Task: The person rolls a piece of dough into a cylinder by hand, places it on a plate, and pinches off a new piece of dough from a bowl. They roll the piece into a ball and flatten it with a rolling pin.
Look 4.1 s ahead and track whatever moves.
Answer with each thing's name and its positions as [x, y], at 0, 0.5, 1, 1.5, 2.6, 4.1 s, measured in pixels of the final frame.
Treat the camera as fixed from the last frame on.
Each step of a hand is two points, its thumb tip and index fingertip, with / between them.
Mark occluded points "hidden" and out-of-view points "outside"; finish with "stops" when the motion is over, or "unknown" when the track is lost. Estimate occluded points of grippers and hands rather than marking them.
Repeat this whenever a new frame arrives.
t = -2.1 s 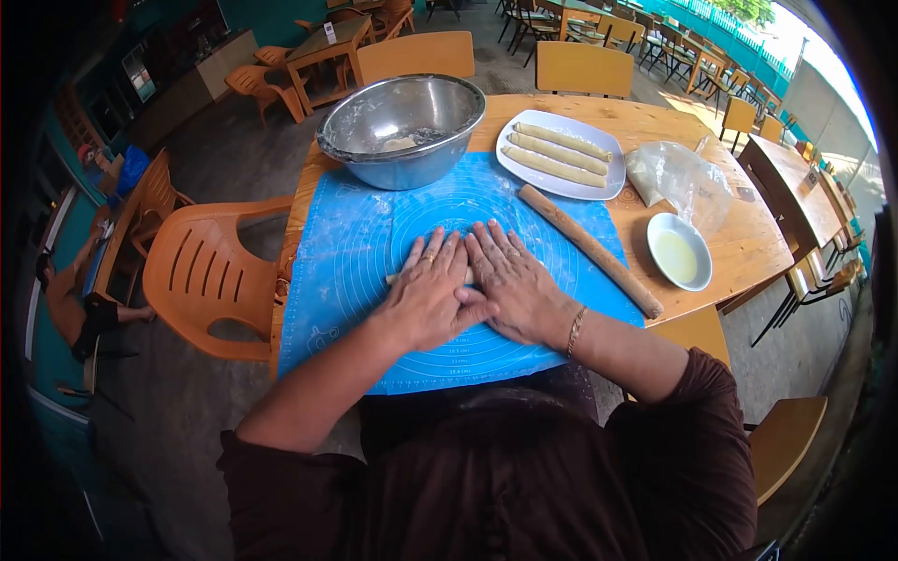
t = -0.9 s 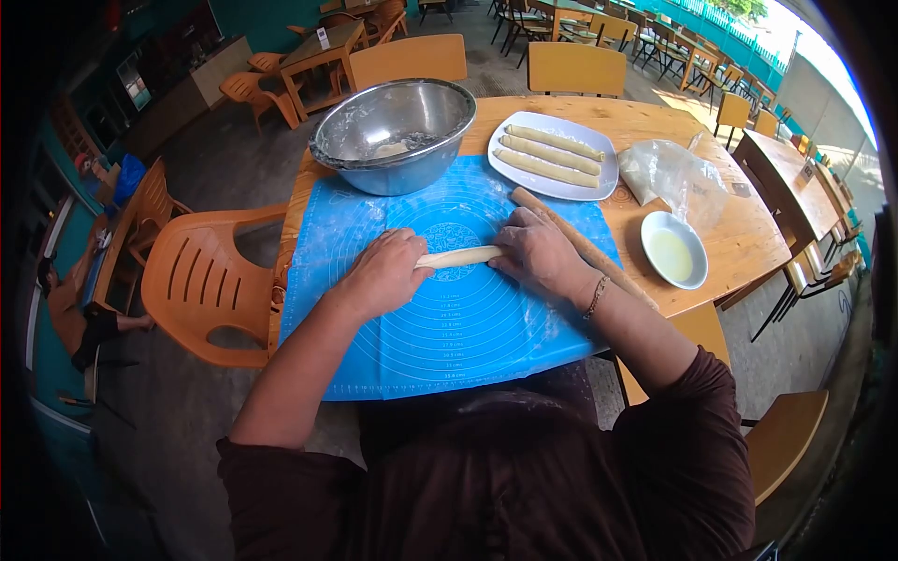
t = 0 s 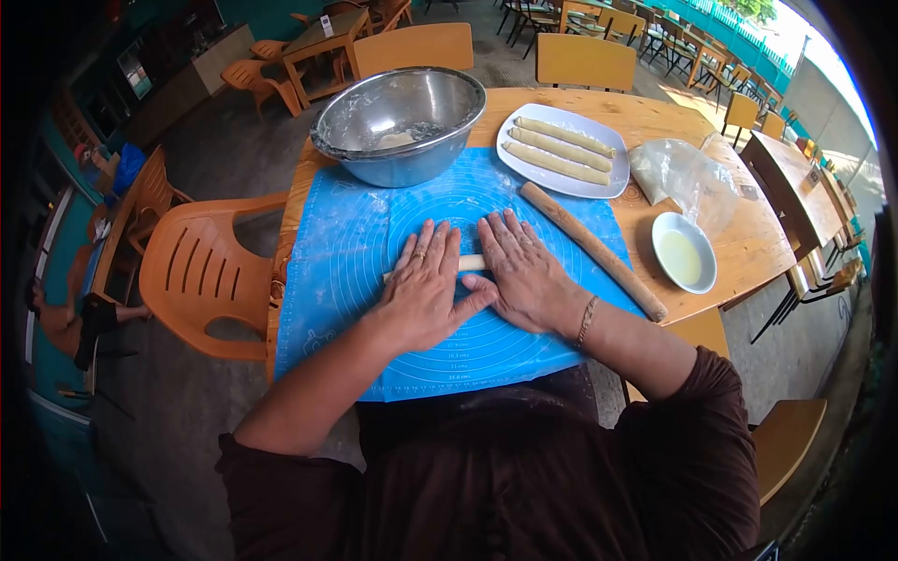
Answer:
rolled dough cylinder: [470, 262] [468, 284] [463, 259] [467, 295] [573, 118] [573, 134]
left hand: [493, 298]/[451, 230] [484, 338]/[448, 267] [474, 275]/[438, 223] [429, 308]/[424, 289] [548, 107]/[549, 102] [535, 137]/[538, 129]
right hand: [469, 282]/[486, 222] [486, 326]/[494, 256] [474, 272]/[488, 220] [507, 305]/[511, 287] [608, 128]/[607, 125] [606, 150]/[608, 151]

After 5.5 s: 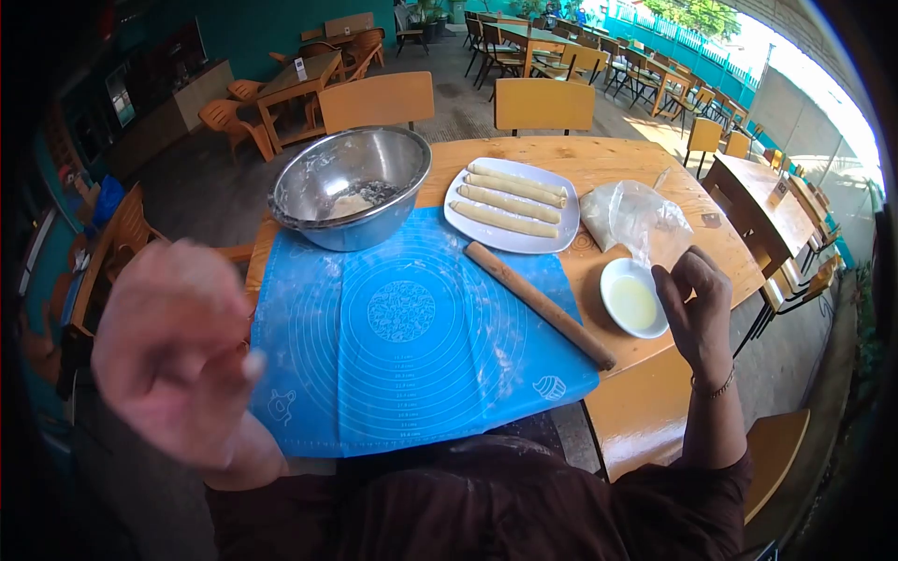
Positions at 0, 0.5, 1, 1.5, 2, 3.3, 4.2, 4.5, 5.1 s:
right hand: [660, 276]/[677, 291] [507, 384]/[522, 376] [426, 390]/[435, 334] [647, 227]/[648, 227] [657, 221]/[649, 218] [608, 207]/[612, 202] [623, 212]/[626, 212] [615, 203]/[615, 202] [646, 224]/[649, 230]

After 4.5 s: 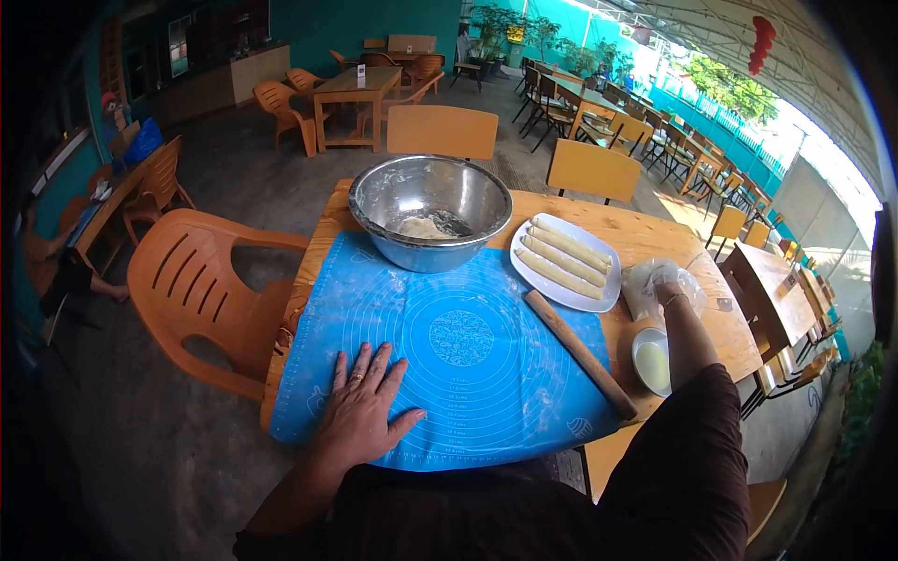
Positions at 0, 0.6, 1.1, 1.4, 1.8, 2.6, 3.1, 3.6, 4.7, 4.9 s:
right hand: [644, 276]/[644, 275] [670, 300]/[671, 305] [711, 304]/[712, 311] [682, 301]/[670, 311] [430, 365]/[449, 333] [366, 364]/[382, 317] [476, 389]/[489, 340] [470, 397]/[481, 346] [435, 333]/[461, 291] [499, 393]/[527, 345]

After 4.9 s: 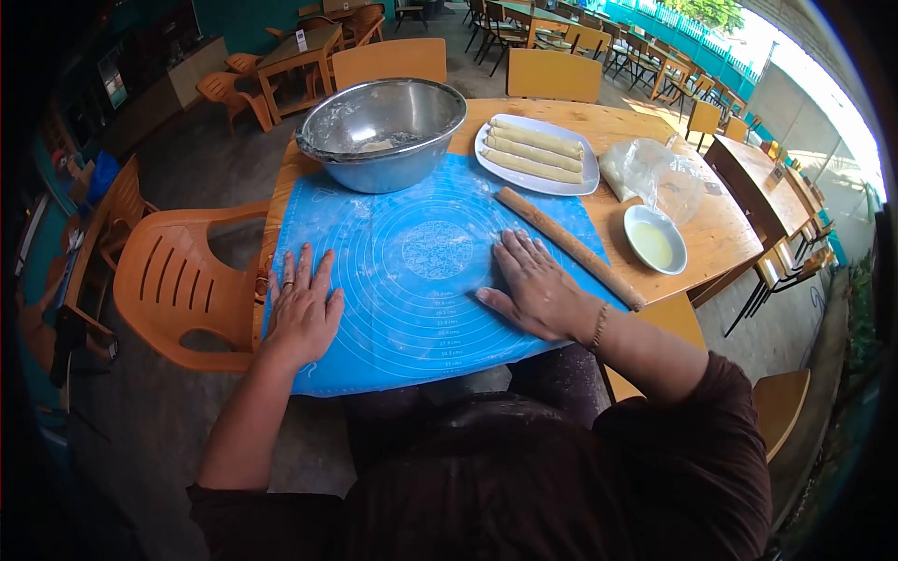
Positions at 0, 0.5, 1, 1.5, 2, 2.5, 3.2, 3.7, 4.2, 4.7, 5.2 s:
steel mixing bowl: [382, 135] [382, 135] [382, 135] [382, 135] [382, 135] [382, 135] [382, 135] [382, 128] [391, 125] stops
left hand: [337, 291]/[322, 251] [333, 282]/[315, 249] [339, 280]/[312, 252] [347, 287]/[316, 256] [408, 230]/[431, 200] [421, 187]/[437, 187] [460, 222]/[459, 215] [351, 159]/[346, 159] [372, 188]/[362, 175] [383, 189]/[374, 174] [383, 192]/[375, 182]
right hand: [486, 292]/[508, 238] [365, 312]/[362, 256] [371, 334]/[355, 289] [419, 344]/[420, 276] [415, 209]/[409, 213] [450, 204]/[414, 205] [450, 207]/[436, 220] [472, 233]/[469, 205] [399, 168]/[424, 134] [389, 189]/[416, 164] [387, 179]/[401, 160]

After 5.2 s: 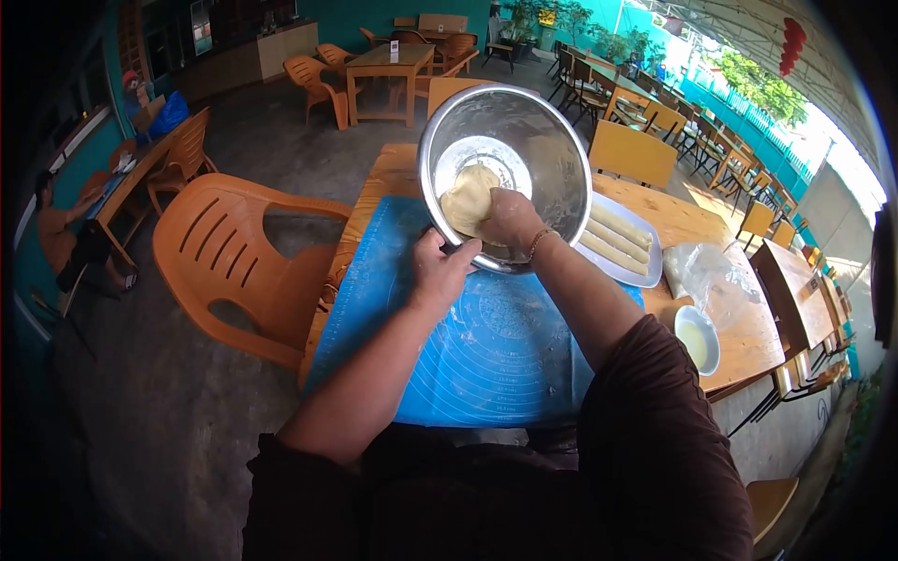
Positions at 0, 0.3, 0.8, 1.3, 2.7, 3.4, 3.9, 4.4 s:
small dough piece: hidden hidden hidden hidden [495, 181] [555, 157] [595, 222] [519, 273]
large dough lump: [469, 201] [467, 200] [464, 205] [474, 199] [478, 211] hidden hidden [488, 194]
left hand: [478, 241]/[470, 228] [475, 233]/[467, 219] [469, 226]/[460, 217] [469, 206]/[459, 203] [489, 215]/[476, 199] [487, 209]/[478, 204] [523, 126]/[528, 151] [531, 227]/[535, 245]
right hand: [475, 225]/[491, 210] [482, 237]/[491, 229] [469, 234]/[494, 224] [481, 213]/[493, 213] [499, 191]/[500, 194] [555, 167]/[550, 158] [619, 206]/[597, 207] [575, 204]/[573, 220]

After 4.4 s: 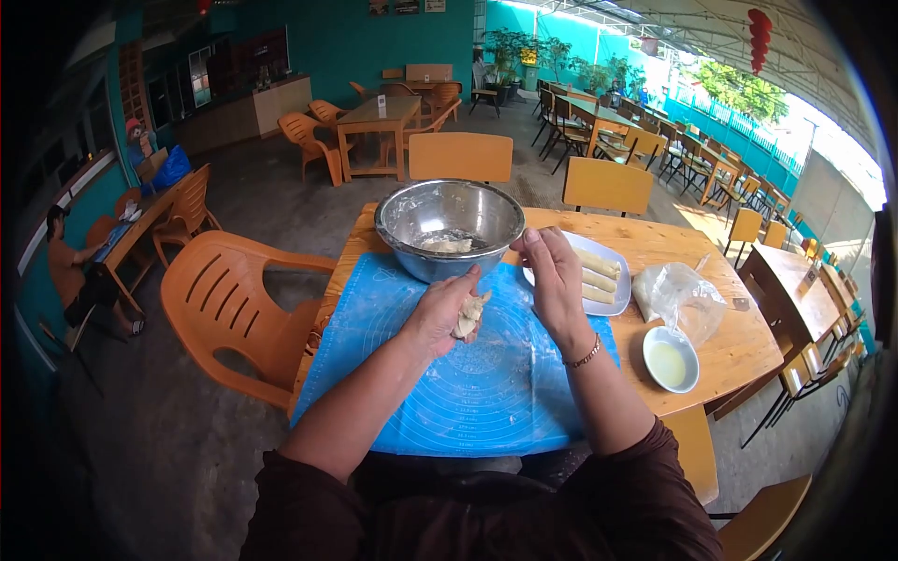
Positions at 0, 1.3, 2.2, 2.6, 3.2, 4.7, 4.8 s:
small dough piece: [470, 314] hidden hidden [457, 335] [444, 309] [470, 332] [470, 313]
left hand: [476, 272]/[484, 288] [445, 275]/[478, 268] [437, 265]/[495, 289] [432, 271]/[494, 287] [418, 269]/[462, 278] [456, 273]/[472, 310] [440, 265]/[478, 287]
right hand: [508, 247]/[514, 261] [461, 300]/[461, 263] [440, 320]/[446, 282] [439, 323]/[442, 292] [446, 310]/[442, 288] [488, 277]/[468, 298] [490, 276]/[472, 286]

